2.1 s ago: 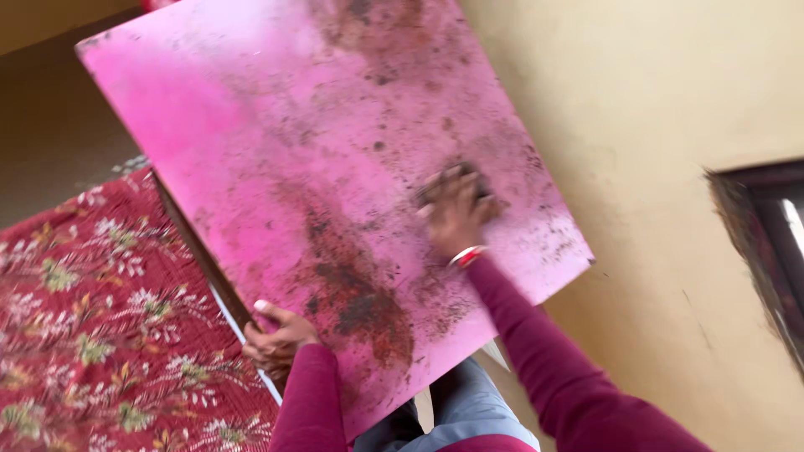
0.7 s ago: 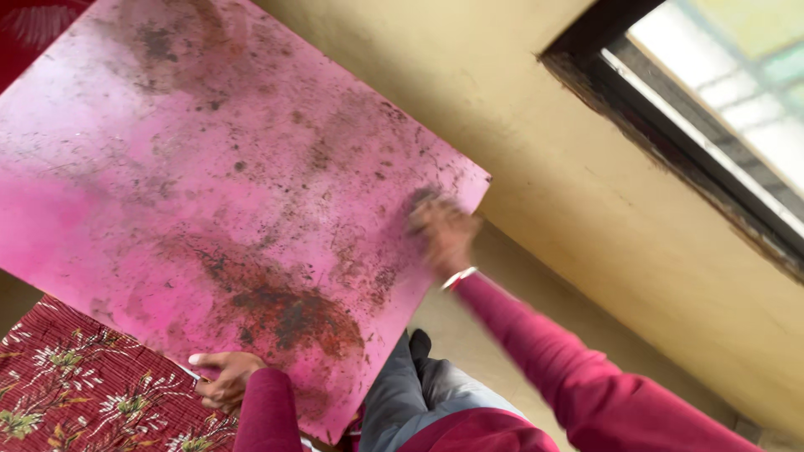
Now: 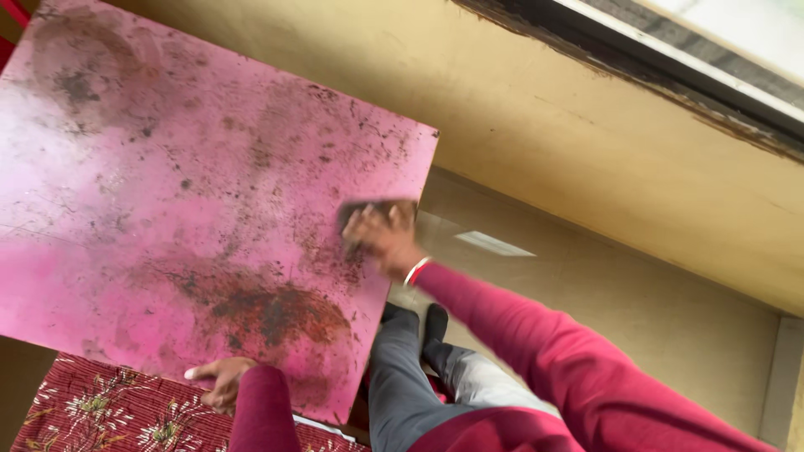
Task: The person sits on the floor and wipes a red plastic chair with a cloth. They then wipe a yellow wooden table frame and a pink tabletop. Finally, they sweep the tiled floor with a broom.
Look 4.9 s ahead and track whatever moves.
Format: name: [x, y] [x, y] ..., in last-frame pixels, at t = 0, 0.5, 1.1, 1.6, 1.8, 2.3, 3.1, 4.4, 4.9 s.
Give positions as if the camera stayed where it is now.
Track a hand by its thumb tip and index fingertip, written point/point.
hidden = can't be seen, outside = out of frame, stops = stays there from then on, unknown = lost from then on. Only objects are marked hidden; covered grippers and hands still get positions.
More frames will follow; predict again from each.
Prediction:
folded brown checked cloth: [376, 223] [403, 125] [334, 340] [386, 189] [407, 157] [352, 380] [368, 304] [511, 277] [402, 244]
left hand: [185, 376]/[218, 390] [184, 377]/[217, 391] [186, 377]/[218, 392] [186, 377]/[217, 385] [186, 381]/[214, 392] [184, 375]/[218, 383] [184, 375]/[211, 391] [194, 373]/[206, 401] [183, 377]/[206, 400]
right hand: [381, 244]/[350, 224] [373, 144]/[365, 120] [330, 368]/[300, 345] [372, 215]/[366, 188] [398, 178]/[396, 156] [374, 391]/[340, 377] [385, 317]/[360, 300] [537, 262]/[520, 259] [436, 232]/[442, 215]

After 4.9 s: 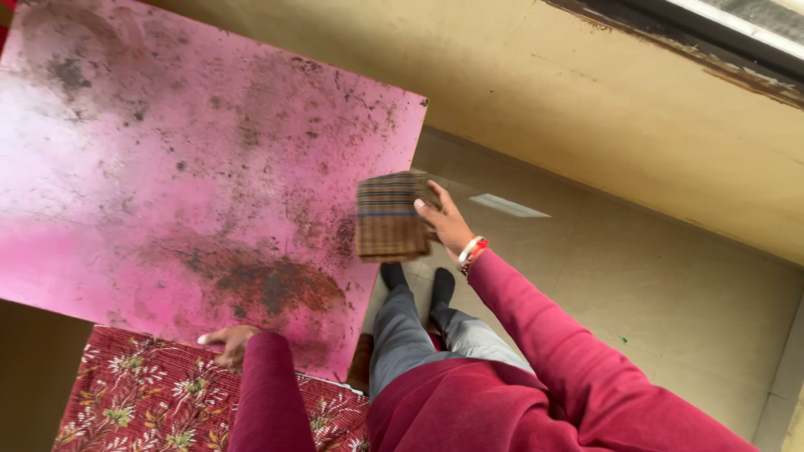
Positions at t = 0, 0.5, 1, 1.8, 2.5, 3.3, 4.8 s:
left hand: [199, 339]/[222, 359] [339, 242]/[291, 236] [487, 233]/[481, 233] [682, 323]/[656, 313] outside/[799, 387] outside outside
right hand: [424, 205]/[432, 187] [448, 253]/[449, 243] [490, 268]/[489, 255] [644, 355]/[642, 348] [733, 448]/[728, 447] outside outside

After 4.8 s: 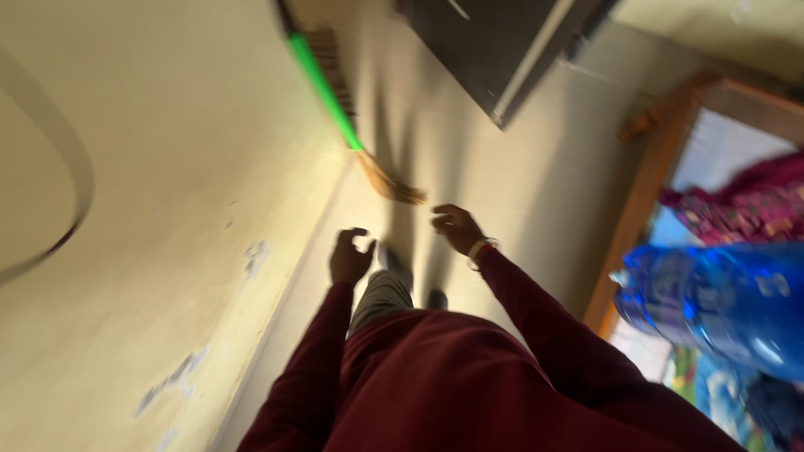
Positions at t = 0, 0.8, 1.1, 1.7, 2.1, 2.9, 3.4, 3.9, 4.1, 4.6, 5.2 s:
grass broom with green handle: [348, 136] [348, 136] [348, 136] [357, 109] [356, 124] [382, 136] [433, 75] [383, 24] [388, 2] outside [446, 69]
left hand: [375, 245]/[365, 237] [359, 131]/[351, 123] [337, 115]/[329, 107] [309, 85]/[316, 73] [312, 99]/[306, 93] [336, 144]/[328, 149] [428, 123]/[428, 134] outside outside outside outside
right hand: [437, 227]/[433, 214] [483, 208]/[486, 207] [503, 207]/[504, 207] [491, 211]/[494, 213] [486, 204]/[489, 207] [476, 188]/[477, 188] [439, 102]/[419, 127] [395, 46]/[392, 62] [396, 24]/[394, 41] [409, 12]/[405, 31] [445, 94]/[445, 108]

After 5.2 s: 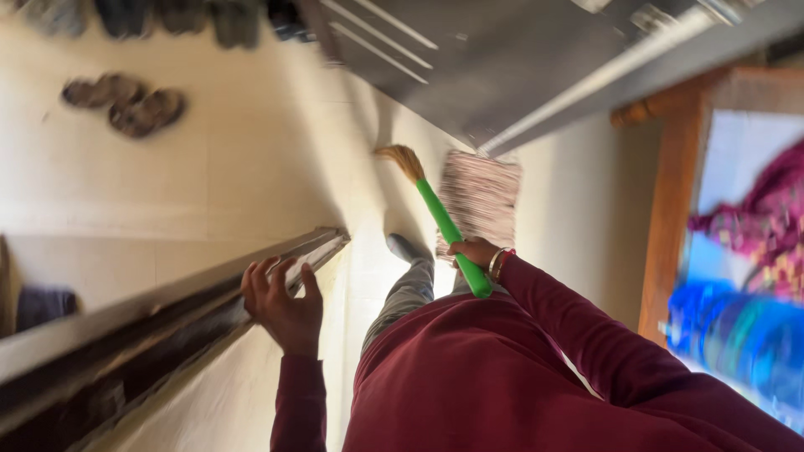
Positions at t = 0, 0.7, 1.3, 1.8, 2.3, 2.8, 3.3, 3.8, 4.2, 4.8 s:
grass broom with green handle: [438, 213] [530, 305] [592, 347] [608, 354] [624, 380] [612, 383] [617, 387] [609, 396] [598, 385] [612, 380]
left hand: [306, 267]/[295, 263] [500, 274]/[496, 261] [638, 257]/[641, 244] [678, 202]/[681, 190] [664, 210]/[670, 198] [674, 227]/[680, 216] [677, 235]/[684, 223] [676, 218]/[682, 206] [695, 228]/[702, 218] [697, 247]/[705, 237]
right hand: [450, 251]/[453, 258] [516, 344]/[511, 346] [566, 364]/[555, 369] [583, 346]/[569, 350] [601, 378]/[583, 379] [592, 378]/[577, 375] [594, 382]/[576, 379] [589, 382]/[573, 380] [568, 380]/[551, 378] [588, 378]/[571, 377]

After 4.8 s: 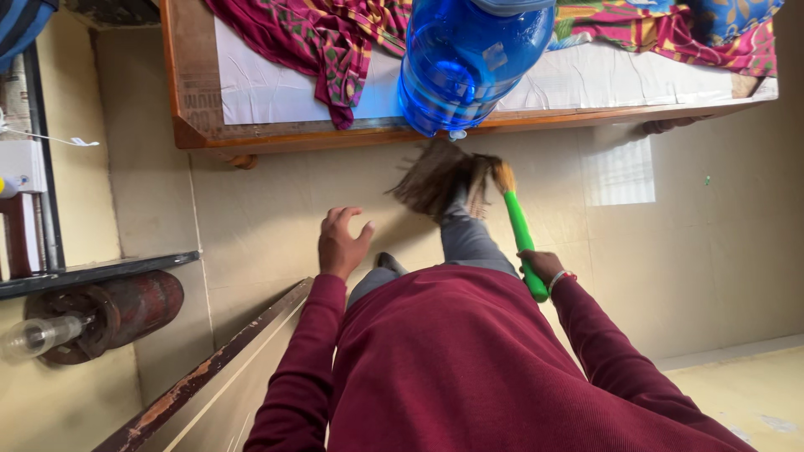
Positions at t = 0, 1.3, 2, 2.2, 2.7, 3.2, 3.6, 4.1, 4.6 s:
grass broom with green handle: [518, 222] [516, 225] [492, 223] [465, 259] [416, 377] [402, 387] [382, 428] [367, 418] [401, 445]
left hand: [371, 226]/[359, 213] [379, 274]/[365, 267] [424, 364]/[406, 364] [429, 401]/[412, 401] outside outside outside outside [524, 446]/[525, 450]
right hand: [519, 253]/[520, 261] [534, 263]/[539, 268] [521, 242]/[527, 241] [506, 272]/[509, 268] [471, 369]/[467, 356] [446, 376]/[443, 359] [426, 412]/[424, 395] [396, 397]/[395, 380] [409, 415]/[403, 399]

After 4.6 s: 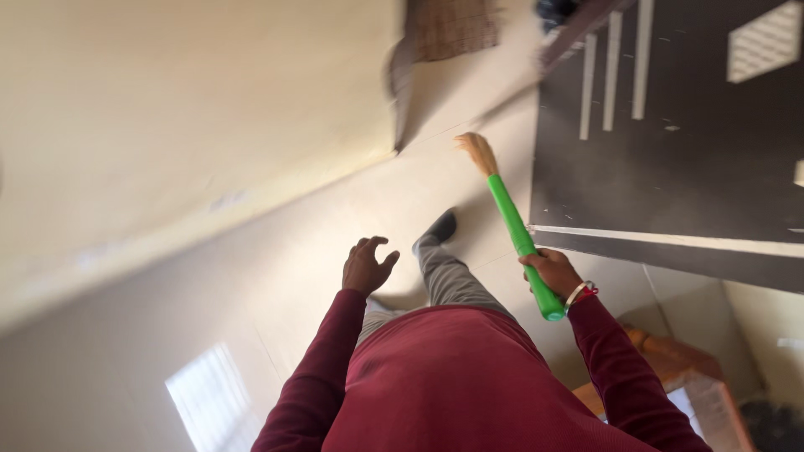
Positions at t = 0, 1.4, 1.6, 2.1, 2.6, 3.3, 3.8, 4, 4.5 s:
grass broom with green handle: [513, 221] outside outside outside outside outside outside outside outside
left hand: [396, 255]/[384, 243] outside outside outside outside outside outside outside outside
right hand: [523, 260]/[523, 264] outside/[120, 433] outside outside outside outside outside outside outside

